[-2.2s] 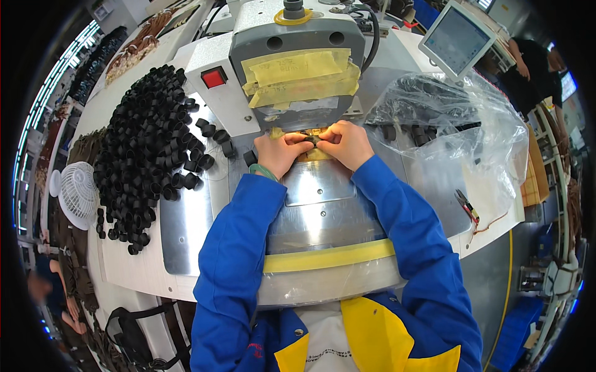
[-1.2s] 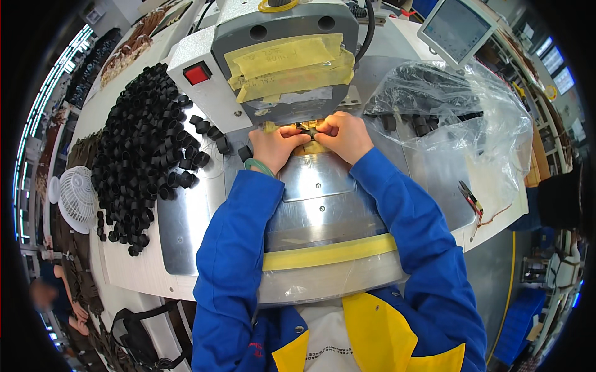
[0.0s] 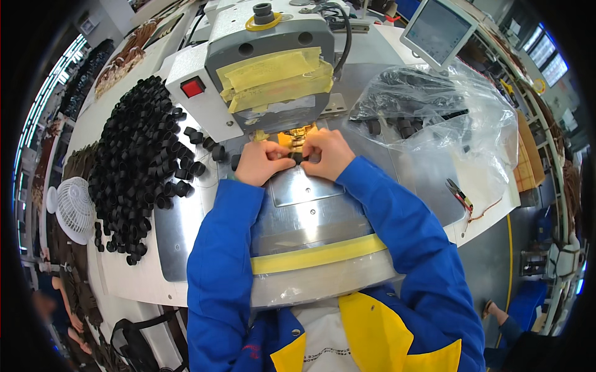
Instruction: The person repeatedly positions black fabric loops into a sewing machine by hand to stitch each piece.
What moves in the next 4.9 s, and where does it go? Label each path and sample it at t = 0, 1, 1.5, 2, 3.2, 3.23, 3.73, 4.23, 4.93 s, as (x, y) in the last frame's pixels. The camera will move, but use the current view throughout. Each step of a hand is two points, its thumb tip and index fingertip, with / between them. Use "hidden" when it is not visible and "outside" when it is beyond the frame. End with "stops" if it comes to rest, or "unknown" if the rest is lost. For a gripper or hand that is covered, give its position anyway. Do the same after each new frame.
black fabric loop: (297, 157) (268, 161) hidden hidden hidden hidden hidden hidden (239, 155)
black fabric loop: hidden (303, 151) (296, 141) (298, 140) (295, 141) (296, 141) (302, 142) (312, 155) hidden
left hand: (290, 165)/(284, 153) (284, 168)/(285, 160) (298, 147)/(289, 142) (296, 147)/(288, 142) (293, 144)/(286, 140) (293, 145)/(285, 141) (300, 151)/(291, 146) (303, 156)/(301, 152) (297, 148)/(289, 142)
right hand: (305, 164)/(309, 157) (310, 159)/(309, 149) (306, 146)/(304, 140) (306, 145)/(309, 138) (303, 145)/(309, 137) (303, 145)/(309, 137) (309, 148)/(315, 138) (305, 159)/(315, 155) (308, 147)/(307, 141)

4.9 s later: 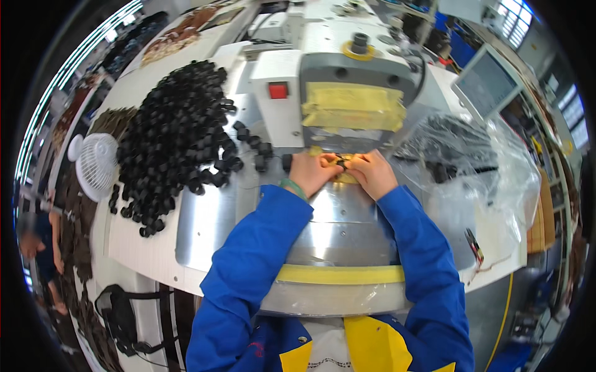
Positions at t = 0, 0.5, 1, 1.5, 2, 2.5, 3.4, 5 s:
black fabric loop: (342, 163) (344, 163) (343, 163) (341, 163) (345, 163) (339, 185) (304, 160) (304, 160)
left hand: (340, 169)/(332, 162) (338, 166)/(332, 162) (337, 166)/(331, 161) (337, 166)/(330, 162) (337, 165)/(330, 161) (327, 185)/(329, 173) (270, 159)/(275, 152) (274, 153)/(278, 148)
right hand: (351, 171)/(351, 166) (349, 168)/(354, 163) (349, 168)/(354, 164) (347, 168)/(352, 161) (348, 168)/(353, 162) (343, 193)/(353, 187) (411, 188)/(414, 185) (430, 146)/(434, 140)

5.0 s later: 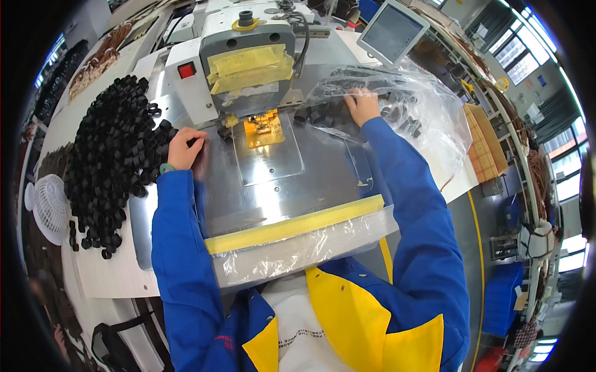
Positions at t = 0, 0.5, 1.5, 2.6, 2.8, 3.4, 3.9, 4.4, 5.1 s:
black fabric loop: hidden (297, 120) (268, 153) (261, 132) (264, 132) (262, 132) (262, 132) (260, 132) (246, 151)
left hand: (200, 139)/(203, 134) (203, 139)/(204, 133) (263, 160)/(266, 144) (259, 141)/(250, 134) (258, 137)/(251, 136) (257, 137)/(252, 135) (255, 137)/(248, 136) (255, 137)/(249, 138) (259, 155)/(254, 151)
right hand: (343, 97)/(347, 92) (297, 121)/(300, 113) (275, 149)/(277, 145) (269, 136)/(266, 132) (270, 134)/(275, 130) (269, 134)/(273, 128) (268, 136)/(273, 130) (267, 136)/(272, 131) (267, 158)/(270, 144)

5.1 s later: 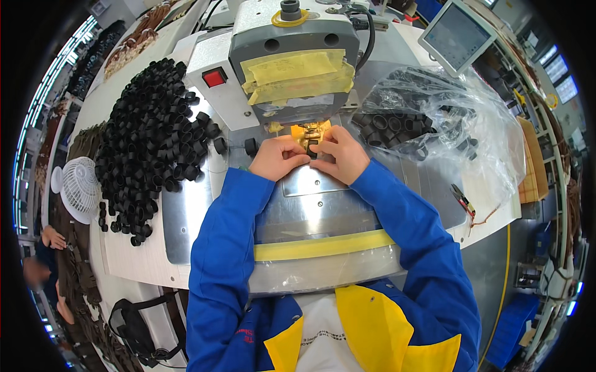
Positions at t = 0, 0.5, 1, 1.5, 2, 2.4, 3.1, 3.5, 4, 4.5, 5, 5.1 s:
black fabric loop: (291, 154) (287, 147) hidden hidden hidden hidden hidden hidden (234, 145) (246, 145) stops
black fabric loop: (314, 153) (315, 162) (310, 134) (310, 134) (310, 133) (310, 134) (310, 133) (302, 157) (276, 140) hidden hidden hidden
black fabric loop: hidden hidden hidden hidden hidden hidden hidden hidden (383, 118) (320, 145) (313, 160) (313, 146)
left hand: (304, 160)/(299, 155) (304, 152)/(304, 147) (307, 140)/(299, 133) (306, 138)/(299, 135) (306, 138)/(299, 134) (305, 138)/(298, 134) (307, 138)/(298, 133) (294, 161)/(291, 150) (249, 148)/(252, 140) (317, 172)/(318, 147) (309, 165)/(311, 151) (303, 159)/(306, 148)
right hand: (314, 165)/(318, 150) (320, 168)/(322, 161) (320, 139)/(323, 134) (319, 137)/(324, 133) (319, 137)/(323, 132) (317, 138)/(321, 133) (319, 137)/(325, 132) (312, 163)/(317, 156) (386, 119)/(392, 116) (331, 143)/(331, 138) (321, 158)/(323, 149) (322, 152)/(325, 140)

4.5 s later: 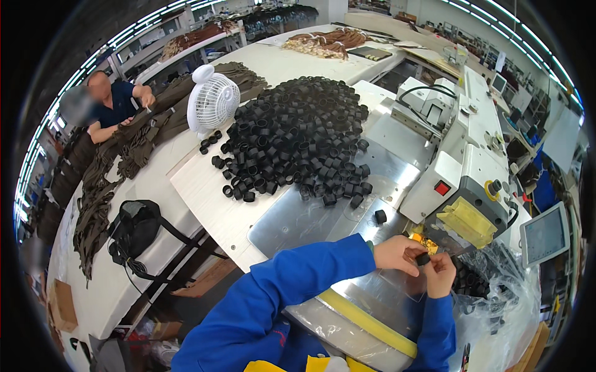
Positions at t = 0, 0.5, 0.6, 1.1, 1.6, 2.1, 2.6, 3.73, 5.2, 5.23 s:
black fabric loop: (423, 259) (409, 265) (414, 256) (415, 253) (417, 244) (417, 244) (416, 243) (407, 261) (396, 252) (396, 252)
left hand: (411, 275)/(422, 259) (406, 266)/(416, 259) (404, 259)/(413, 254) (409, 251)/(410, 243) (414, 246)/(412, 239) (410, 244)/(409, 238) (413, 245)/(409, 238) (403, 266)/(403, 256) (412, 246)/(411, 239) (412, 246)/(411, 239)
right hand: (428, 262)/(430, 259) (415, 267)/(420, 262) (417, 264)/(425, 257) (419, 262)/(423, 259) (422, 254)/(427, 249) (422, 253)/(427, 251) (421, 252)/(426, 251) (413, 269)/(418, 262) (422, 252)/(426, 252) (422, 253)/(426, 252)

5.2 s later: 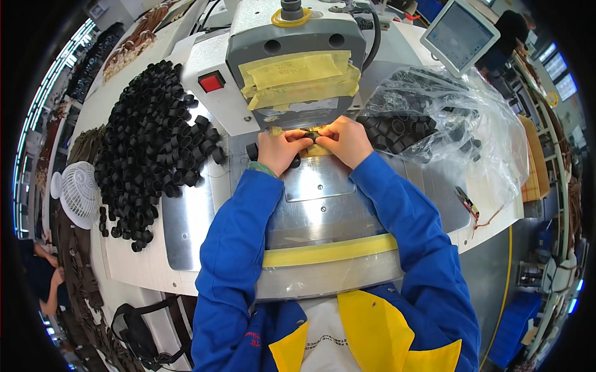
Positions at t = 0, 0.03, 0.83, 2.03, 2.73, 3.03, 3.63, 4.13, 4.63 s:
black fabric loop: (294, 162) (294, 162) (294, 162) (294, 162) (250, 155) (242, 148) stops
black fabric loop: (312, 136) (312, 136) (313, 136) (315, 137) (282, 145) (282, 145) hidden hidden hidden
black fabric loop: hidden hidden hidden hidden (361, 122) (369, 123) (312, 156) (311, 164) (313, 165)
left hand: (307, 142)/(302, 137) (307, 142)/(302, 137) (307, 140)/(301, 136) (308, 142)/(299, 138) (251, 167)/(254, 157) (239, 159)/(242, 149) (307, 169)/(310, 148) (311, 175)/(313, 156) (290, 287)/(298, 249)
right hand: (321, 141)/(326, 136) (321, 141)/(326, 136) (320, 140)/(325, 134) (321, 140)/(328, 133) (370, 135)/(366, 125) (373, 127)/(370, 121) (315, 151)/(315, 153) (314, 158)/(311, 160) (317, 167)/(324, 161)

